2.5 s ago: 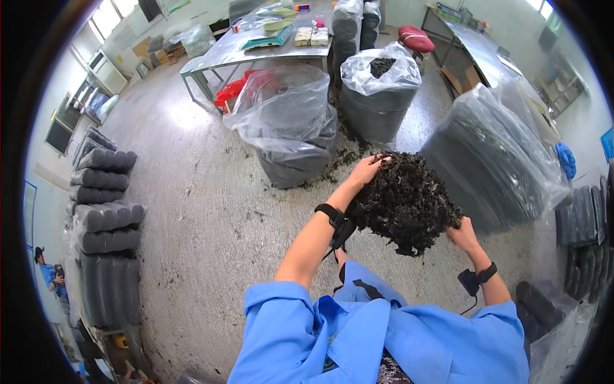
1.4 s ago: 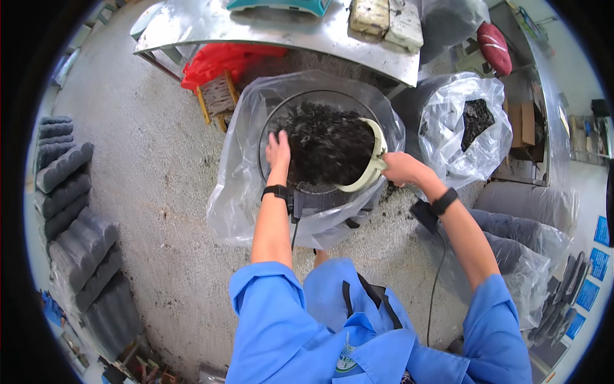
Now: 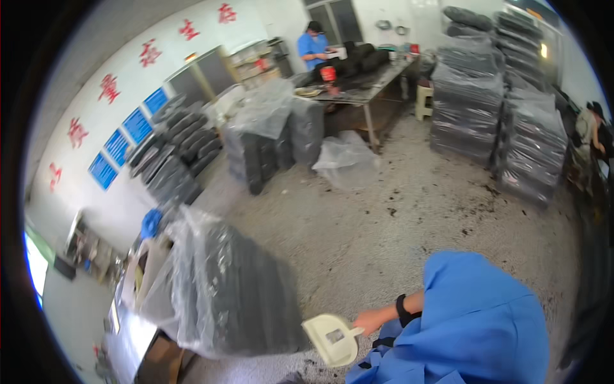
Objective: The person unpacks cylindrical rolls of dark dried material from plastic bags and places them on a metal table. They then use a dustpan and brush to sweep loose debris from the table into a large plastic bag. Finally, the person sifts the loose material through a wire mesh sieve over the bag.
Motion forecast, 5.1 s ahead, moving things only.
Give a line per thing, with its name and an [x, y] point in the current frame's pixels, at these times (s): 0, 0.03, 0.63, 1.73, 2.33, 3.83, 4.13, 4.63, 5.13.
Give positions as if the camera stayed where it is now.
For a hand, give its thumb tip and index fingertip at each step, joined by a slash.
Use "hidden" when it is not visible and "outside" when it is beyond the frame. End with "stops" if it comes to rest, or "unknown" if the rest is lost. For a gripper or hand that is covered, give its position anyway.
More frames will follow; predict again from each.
pale green dustpan: [332, 339] [340, 326] [368, 223] [373, 95] [366, 70] [366, 54] [369, 52] [369, 65] [352, 67]
white hand brush with pink bristles: hidden hidden hidden hidden [425, 42] [394, 50] [392, 60] [366, 63] [360, 70]
left hand: [351, 352]/[343, 348] [354, 342]/[346, 338] [362, 258]/[357, 259] [378, 104]/[379, 106] [373, 76]/[374, 77] [371, 61]/[373, 61] [378, 59]/[380, 60] [384, 68]/[386, 68] [368, 68]/[370, 69]
right hand: [365, 339]/[359, 336] [373, 326]/[367, 323] [390, 238]/[389, 237] [413, 114]/[414, 114] [407, 84]/[407, 85] [409, 61]/[409, 60] [399, 73]/[398, 75] [375, 79]/[377, 82] [371, 86]/[374, 90]

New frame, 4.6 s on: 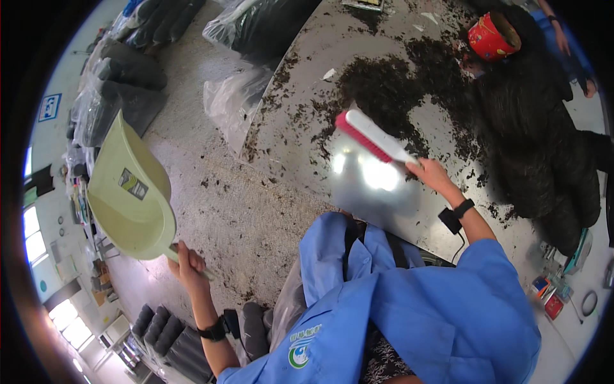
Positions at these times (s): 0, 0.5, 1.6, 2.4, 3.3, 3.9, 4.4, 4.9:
pale green dustpan: [131, 194] [135, 117] [288, 125] [356, 108] [368, 126] [366, 106] [324, 118] [296, 136]
white hand brush with pink bristles: [371, 136] [300, 101] [471, 9] [403, 59] [419, 100] [499, 230] [460, 108] [387, 7]
loose dark dried scraps: [393, 91] [393, 91] [405, 102] [364, 109] [356, 134] [353, 111] [315, 123] [295, 144]
left hand: [179, 241]/[183, 249] [164, 178]/[167, 185] [244, 151]/[240, 151] [329, 115]/[320, 133] [332, 128]/[319, 145] [329, 125]/[324, 146] [290, 146]/[290, 171] [268, 165]/[271, 188]
right hand: [408, 164]/[415, 171] [356, 146]/[360, 154] [479, 79]/[486, 95] [409, 126]/[422, 135] [408, 163]/[419, 173] [469, 251]/[464, 262] [440, 164]/[444, 173] [426, 79]/[432, 78]

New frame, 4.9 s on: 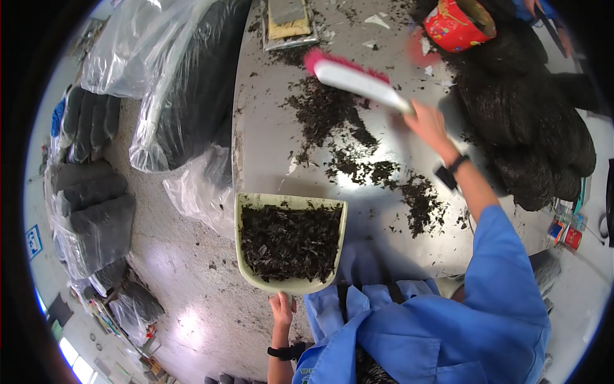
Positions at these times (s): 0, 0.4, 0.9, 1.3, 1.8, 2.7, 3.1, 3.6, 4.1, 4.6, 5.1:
pale green dustpan: [290, 243] [269, 248] [292, 267] [332, 292] [339, 300] [340, 285] [337, 288] [327, 289] [285, 319] [281, 315] [233, 338]
white hand brush with pink bristles: [353, 81] [336, 126] [335, 192] [412, 104] [352, 196] [360, 243] [375, 254] [429, 266] [507, 260] hidden hidden
loose dark dried scraps: [290, 242] [267, 245] [291, 269] [333, 295] [341, 298] [341, 281] [338, 283] [326, 287] [283, 321] [278, 316] [229, 339]
left hand: [279, 292]/[293, 306] [262, 290]/[277, 302] [284, 313]/[296, 322] [335, 331]/[347, 334] [341, 326]/[346, 329] [327, 307]/[330, 314] [327, 311]/[332, 316] [327, 316]/[336, 319] [309, 343]/[321, 339] [304, 329]/[314, 326] [253, 343]/[263, 338]
right hand: [405, 116]/[410, 109] [394, 119]/[392, 111] [381, 157]/[381, 154] [449, 138]/[452, 129] [396, 178]/[389, 174] [395, 280]/[401, 273] [401, 292]/[408, 289] [430, 302]/[438, 301] [479, 254]/[485, 249] [367, 228]/[369, 225] [271, 217]/[274, 214]

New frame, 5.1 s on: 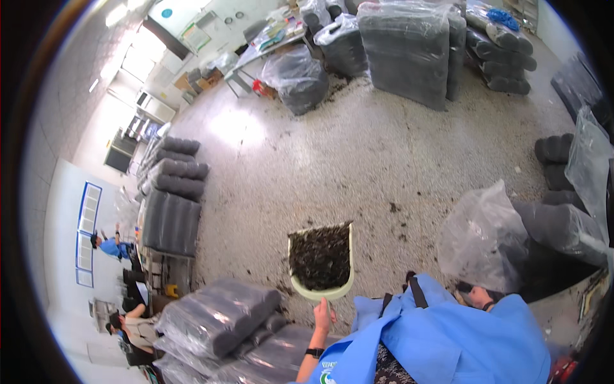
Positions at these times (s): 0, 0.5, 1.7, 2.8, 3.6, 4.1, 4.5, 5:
pale green dustpan: [320, 261] [291, 163] [273, 57] [273, 35] [288, 27] stops
loose dark dried scraps: [319, 257] [290, 159] [273, 54] hidden hidden hidden hidden hidden
left hand: [324, 295]/[333, 307] [293, 185]/[303, 195] [268, 60]/[270, 65] [278, 38]/[281, 41] [268, 56]/[267, 59] [301, 70]/[303, 75] [297, 70]/[298, 77] [292, 69]/[288, 77]
right hand: [472, 292]/[474, 293] [411, 162]/[414, 163] [355, 62]/[358, 63] [281, 35]/[282, 37] [297, 26]/[298, 26] [295, 62]/[297, 62] [298, 64]/[300, 63] [291, 48]/[292, 48]

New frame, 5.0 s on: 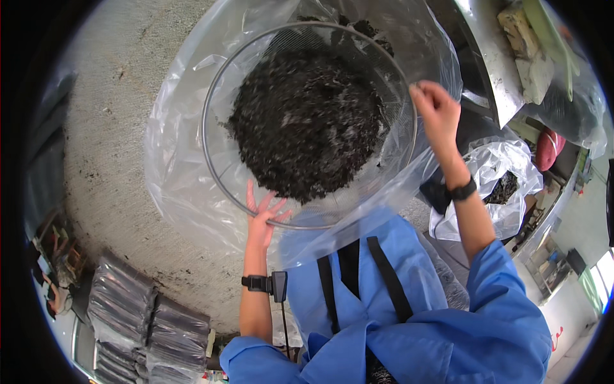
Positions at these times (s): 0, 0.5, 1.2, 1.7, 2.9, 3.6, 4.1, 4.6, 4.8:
round wire mesh sieve: [309, 125] [298, 143] [299, 145] [304, 148] [302, 148] [305, 150] [313, 130] [314, 136] [316, 143]
heap of dark dried flakes: [307, 123] [294, 143] [293, 146] [295, 161] [307, 158] [315, 145] [313, 125] [316, 131] [314, 139]
left hand: [273, 215]/[249, 182] [273, 239]/[243, 209] [282, 243]/[252, 220] [289, 247]/[264, 219] [299, 247]/[269, 214] [307, 251]/[272, 222] [283, 215]/[272, 205] [289, 229]/[264, 189] [295, 244]/[267, 205]
right hand: [411, 90]/[414, 88] [417, 123]/[411, 110] [323, 136]/[326, 95] [322, 151]/[311, 133] [292, 170]/[273, 147] [264, 172]/[261, 145] [370, 99]/[380, 78] [328, 86]/[341, 73] [279, 190]/[269, 166]

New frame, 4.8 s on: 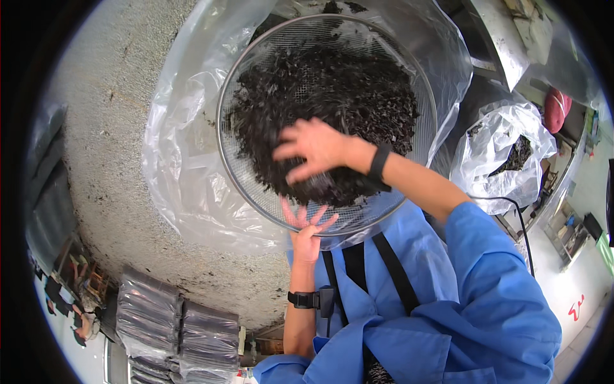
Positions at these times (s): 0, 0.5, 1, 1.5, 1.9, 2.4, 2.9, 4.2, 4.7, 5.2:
round wire mesh sieve: [326, 125] [336, 135] [333, 137] [326, 140] [323, 141] [308, 132] [316, 127] [321, 133] [320, 137] [327, 131]
heap of dark dried flakes: [324, 120] [335, 132] [337, 139] [330, 138] [327, 136] [306, 123] [293, 126] [304, 151] [319, 137] [327, 126]
left hand: [318, 232]/[284, 196] [335, 249]/[295, 216] [337, 253]/[293, 217] [339, 258]/[292, 224] [337, 260]/[290, 226] [325, 243]/[282, 216] [331, 244]/[289, 213] [331, 251]/[291, 219] [331, 253]/[288, 224] [335, 243]/[295, 214]
right hand: [294, 179]/[280, 156] [301, 190]/[286, 166] [321, 167]/[307, 145] [324, 116]/[316, 93] [315, 124]/[304, 106] [354, 109]/[363, 81] [285, 185]/[275, 150] [325, 167]/[302, 146] [347, 149]/[311, 127] [321, 178]/[311, 140]

